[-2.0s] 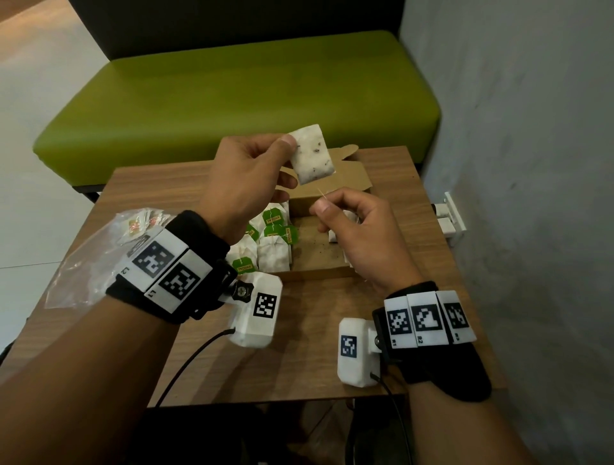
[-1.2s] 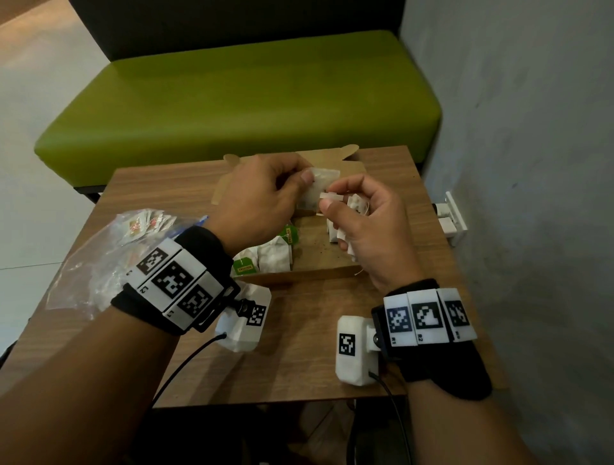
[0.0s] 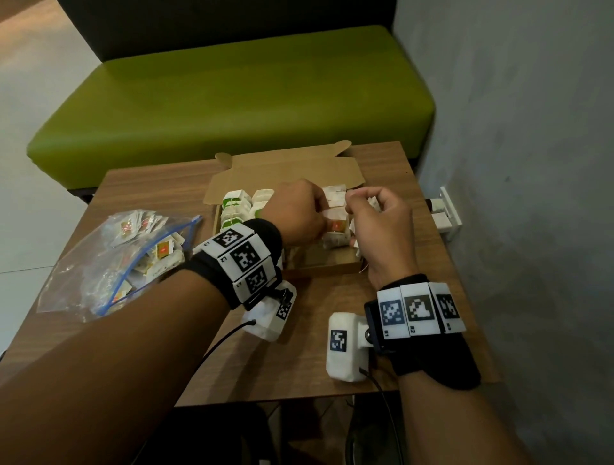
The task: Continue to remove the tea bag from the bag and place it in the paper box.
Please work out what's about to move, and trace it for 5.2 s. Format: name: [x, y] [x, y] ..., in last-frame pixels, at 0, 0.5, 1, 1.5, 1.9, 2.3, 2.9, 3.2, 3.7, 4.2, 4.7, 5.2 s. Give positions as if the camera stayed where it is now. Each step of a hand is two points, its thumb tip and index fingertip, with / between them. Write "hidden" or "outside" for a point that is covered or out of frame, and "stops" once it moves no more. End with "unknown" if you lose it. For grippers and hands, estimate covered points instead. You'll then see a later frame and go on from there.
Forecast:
plain white tea bag: hidden hidden [353, 215] [332, 180] [334, 186] [323, 186] [333, 187] [327, 183] [310, 180] [335, 238] [327, 238] [327, 238]
small bunch of tea bags: [369, 206] [358, 223] [351, 197] [354, 211] [347, 224] [353, 221] [351, 216] [353, 214] [369, 211] [373, 204] [367, 195] hidden
left hand: [333, 221]/[327, 218] [334, 191]/[322, 194] [351, 214]/[337, 204] [319, 175]/[318, 173] [320, 165]/[325, 179] [315, 169]/[317, 156] [332, 166]/[329, 174] [320, 163]/[323, 173] [303, 152]/[304, 161] [335, 217]/[339, 217] [339, 178]/[338, 180] [299, 164]/[297, 170]
right hand: [348, 192]/[346, 193] [370, 167]/[345, 191] [356, 174]/[343, 175] [365, 168]/[343, 178] [331, 192]/[331, 179] [331, 184]/[339, 186] [327, 183]/[338, 187] [330, 186]/[339, 189] [350, 184]/[354, 180] [354, 184]/[358, 181] [344, 179]/[348, 179] [346, 195]/[343, 174]

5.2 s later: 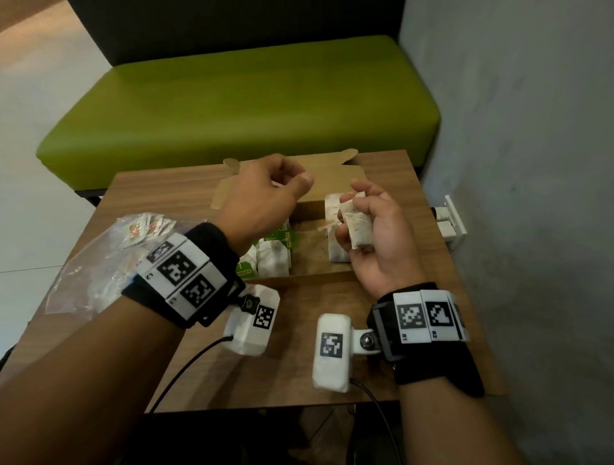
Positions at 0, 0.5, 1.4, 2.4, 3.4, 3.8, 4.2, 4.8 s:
speckled tea bag with orange tag: [358, 228] [361, 201] [334, 174] [313, 167] [296, 173] [301, 216] [307, 211] [309, 210]
left hand: [308, 172]/[305, 178] [366, 217]/[346, 202] [320, 179]/[320, 177] [313, 165]/[317, 165] [295, 146]/[300, 175] [316, 194]/[301, 210] [310, 182]/[309, 206] [318, 182]/[322, 200]
right hand: [353, 203]/[351, 182] [373, 183]/[366, 174] [359, 168]/[355, 177] [319, 184]/[321, 173] [323, 181]/[320, 200] [330, 189]/[316, 182] [327, 187]/[321, 178] [329, 184]/[337, 183]

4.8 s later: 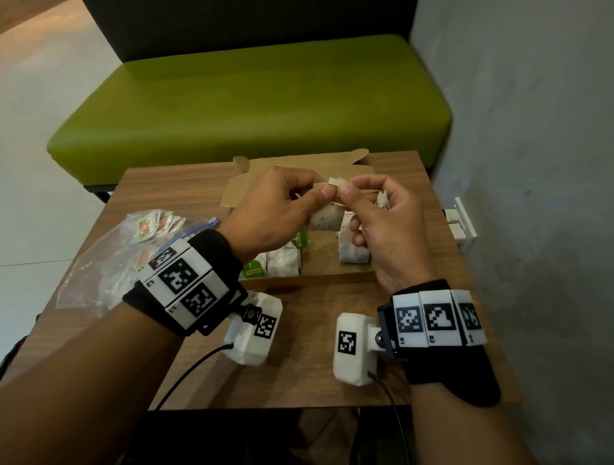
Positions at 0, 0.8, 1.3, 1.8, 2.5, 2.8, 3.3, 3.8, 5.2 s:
speckled tea bag with orange tag: [327, 211] [357, 252] stops
speckled tea bag with orange tag: [383, 199] [362, 209] [381, 199] [347, 187] [333, 187] [332, 184] [325, 207] [345, 246] [359, 238]
left hand: [332, 182]/[335, 200] [350, 237]/[344, 239] [344, 188]/[342, 200] [331, 191]/[331, 189] [316, 180]/[310, 163] [324, 173]/[320, 171] [325, 198]/[321, 194] [352, 242]/[348, 235] [356, 222]/[354, 225]
right hand: [343, 185]/[350, 183] [366, 215]/[360, 176] [379, 196]/[395, 174] [352, 193]/[364, 177] [339, 200]/[348, 177] [339, 197]/[350, 176] [362, 194]/[362, 184] [371, 209]/[367, 200] [346, 237]/[358, 205]

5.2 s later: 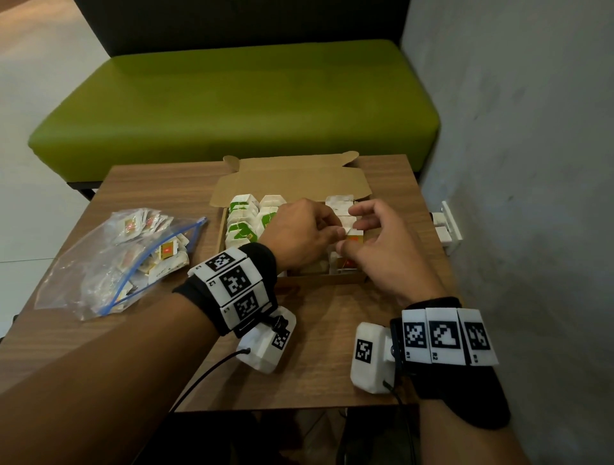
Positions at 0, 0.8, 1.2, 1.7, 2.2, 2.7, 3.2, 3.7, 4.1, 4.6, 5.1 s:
clear zip bag with blue seal: [117, 261] [117, 261] [117, 261] [117, 261] [117, 261] [130, 257] [120, 263] [122, 265] [120, 264] [121, 264] [117, 260]
plain white tea bag: hidden [304, 213] [305, 220] [275, 256] [265, 259] stops
crumpled bunch of tea bags: hidden hidden hidden hidden hidden hidden hidden hidden hidden [141, 245] [144, 177]
left hand: [345, 224]/[343, 227] [287, 189]/[295, 199] [291, 196]/[298, 205] [268, 231]/[269, 238] [262, 226]/[257, 230] [102, 214]/[92, 208] [96, 245]/[101, 248] [94, 261]/[100, 253] [95, 259]/[101, 254] [98, 259]/[103, 252] [54, 217]/[56, 208]
right hand: [335, 239]/[347, 207] [347, 250]/[344, 221] [347, 237]/[346, 214] [310, 220]/[311, 210] [267, 259]/[268, 263] [167, 257]/[163, 267] [129, 284]/[151, 251] [142, 272]/[144, 266] [140, 266]/[132, 274] [127, 256]/[130, 255] [131, 165]/[129, 172]

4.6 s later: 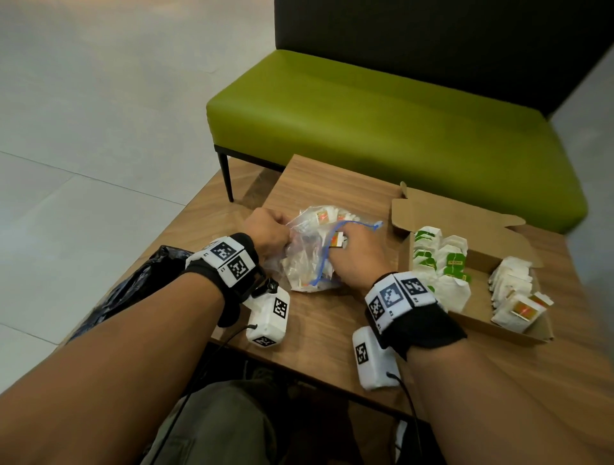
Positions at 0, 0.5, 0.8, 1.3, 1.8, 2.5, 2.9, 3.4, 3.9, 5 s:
clear zip bag with blue seal: [312, 247] [318, 245] [375, 245] stops
crumpled bunch of tea bags: [339, 240] [414, 199] [471, 207] [543, 271] [539, 290] [540, 303] [531, 302] [532, 306] [557, 300] [548, 295]
speckled tea bag with orange tag: hidden hidden hidden hidden [528, 254] [515, 241] [528, 243] [535, 243] [587, 222] [563, 279]
left hand: [295, 236]/[300, 232] [292, 195]/[288, 187] [467, 196]/[429, 206] [533, 269]/[519, 252] [534, 235]/[529, 257] [523, 234]/[509, 224] [517, 233]/[528, 230] [513, 222]/[537, 223] [577, 205]/[571, 208] [518, 237]/[503, 236]
right hand: [327, 245]/[323, 243] [406, 186]/[405, 192] [461, 189]/[451, 190] [606, 239]/[530, 239] [540, 248]/[554, 258] [539, 251]/[534, 254] [522, 255]/[519, 246] [523, 257]/[520, 255] [569, 250]/[554, 250] [576, 253]/[545, 261]

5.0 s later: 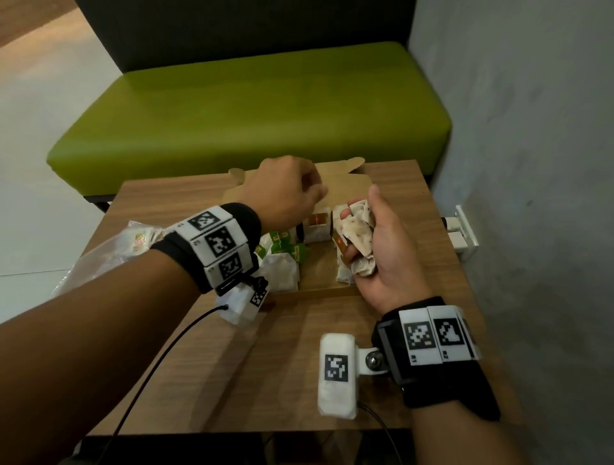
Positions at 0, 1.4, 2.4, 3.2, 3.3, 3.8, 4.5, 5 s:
crumpled bunch of tea bags: [358, 238] [341, 244] [329, 239] [321, 255] [323, 254] [332, 266] [314, 274] [306, 276]
speckled tea bag with orange tag: hidden [319, 179] [297, 204] [274, 154] [274, 160] [277, 192] [284, 168] [286, 165]
left hand: [325, 186]/[317, 190] [300, 157]/[299, 178] [295, 198]/[291, 210] [264, 143]/[268, 160] [265, 142]/[271, 163] [281, 166]/[284, 196] [283, 140]/[287, 172] [284, 137]/[288, 167]
right hand: [365, 184]/[343, 204] [314, 200]/[317, 192] [298, 205]/[294, 190] [281, 219]/[277, 228] [284, 216]/[279, 230] [295, 234]/[290, 230] [267, 242]/[263, 238] [256, 245]/[248, 236]

